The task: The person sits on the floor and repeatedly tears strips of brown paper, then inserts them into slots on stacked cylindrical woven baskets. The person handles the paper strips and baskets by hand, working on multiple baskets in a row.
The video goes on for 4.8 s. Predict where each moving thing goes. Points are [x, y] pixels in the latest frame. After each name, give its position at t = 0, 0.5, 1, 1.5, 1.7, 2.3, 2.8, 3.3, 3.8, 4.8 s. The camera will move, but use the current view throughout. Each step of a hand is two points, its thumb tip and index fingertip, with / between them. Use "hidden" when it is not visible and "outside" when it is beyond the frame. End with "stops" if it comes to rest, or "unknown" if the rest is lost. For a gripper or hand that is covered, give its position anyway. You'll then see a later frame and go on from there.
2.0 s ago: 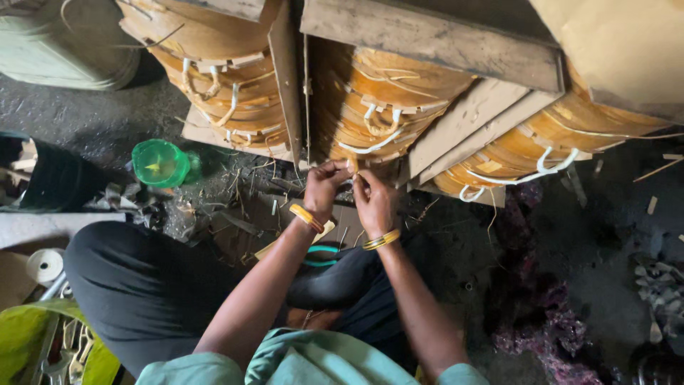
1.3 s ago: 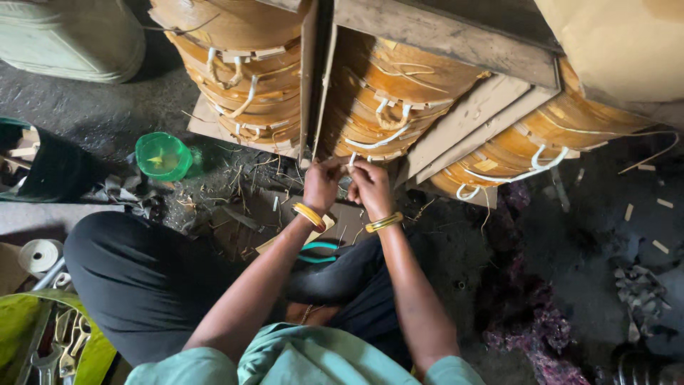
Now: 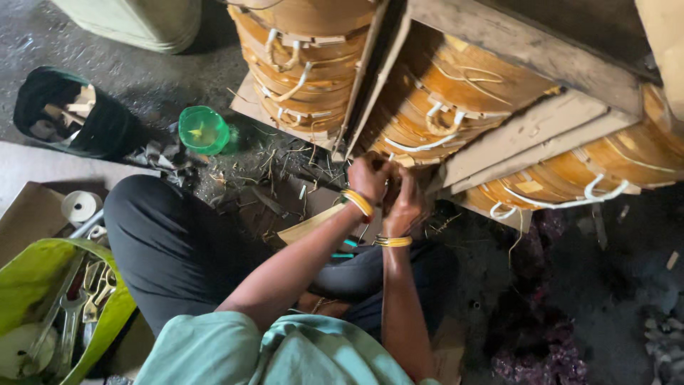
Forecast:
long brown paper strip: [307, 227] [307, 227] [307, 227] [307, 227] [307, 227] [307, 227] [307, 227] [307, 227] [307, 227] [346, 224]
short brown paper strip: [404, 161] [370, 162] [391, 167] [393, 167] [381, 165] hidden hidden [387, 164] [398, 165] hidden
left hand: [391, 162]/[389, 159] [381, 152]/[386, 153] [382, 159]/[377, 154] [383, 158]/[369, 157] [379, 154]/[372, 149] [365, 152]/[377, 158] [367, 149]/[376, 154] [382, 161]/[392, 157] [387, 159]/[393, 158] [391, 161]/[379, 158]
right hand: [391, 179]/[402, 170] [382, 166]/[375, 169] [283, 211]/[294, 185] [173, 131]/[140, 101] [178, 141]/[143, 115] [376, 209]/[385, 196] [384, 170]/[382, 154] [391, 155]/[387, 148] [394, 174]/[399, 160] [358, 207]/[363, 203]

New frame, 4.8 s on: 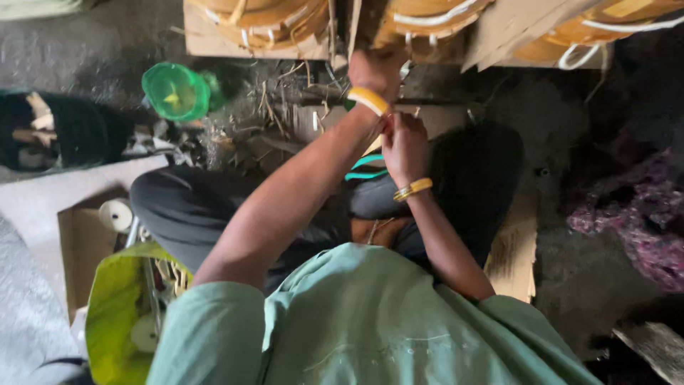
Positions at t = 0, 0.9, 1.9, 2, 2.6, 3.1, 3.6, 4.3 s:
long brown paper strip: [375, 143] [481, 177] [518, 202] [539, 206] [362, 193] [237, 230] [206, 225] [389, 194]
left hand: [409, 47]/[392, 47] [458, 178]/[465, 170] [477, 198]/[486, 193] [479, 196]/[487, 190] [324, 226]/[329, 219] [175, 269]/[204, 253] [136, 251]/[143, 242] [382, 153]/[387, 140]
right hand: [385, 124]/[389, 117] [532, 194]/[529, 188] [597, 204]/[618, 184] [537, 183]/[558, 169] [411, 133]/[419, 104] [185, 119]/[128, 96] [183, 137]/[129, 100] [436, 159]/[418, 158]

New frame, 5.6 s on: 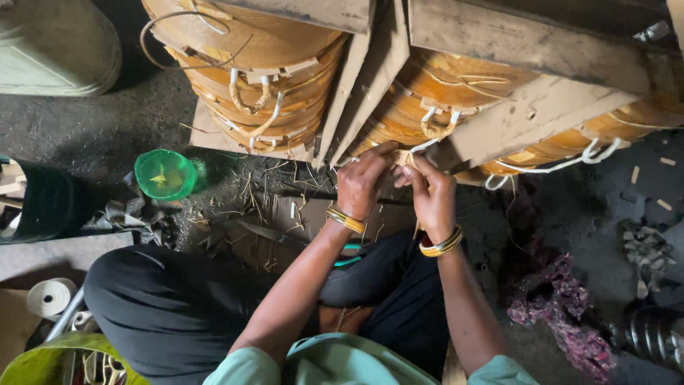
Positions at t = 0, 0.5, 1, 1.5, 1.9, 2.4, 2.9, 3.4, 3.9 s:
long brown paper strip: [404, 159] [405, 190] [400, 165] [411, 171] [376, 155] [403, 165] [423, 169] [405, 173] [406, 132]
left hand: [391, 169]/[391, 159] [386, 166]/[395, 148] [388, 173]/[390, 159] [388, 155]/[373, 149] [385, 158]/[382, 150] [395, 166]/[397, 154] [393, 172]/[407, 151] [388, 171]/[390, 160] [398, 154]/[386, 151]
right hand: [406, 168]/[399, 161] [401, 166]/[396, 167] [398, 174]/[397, 185] [405, 157]/[405, 149] [405, 158]/[410, 147] [402, 172]/[408, 160] [418, 184]/[428, 171] [403, 168]/[397, 172] [410, 148]/[419, 146]

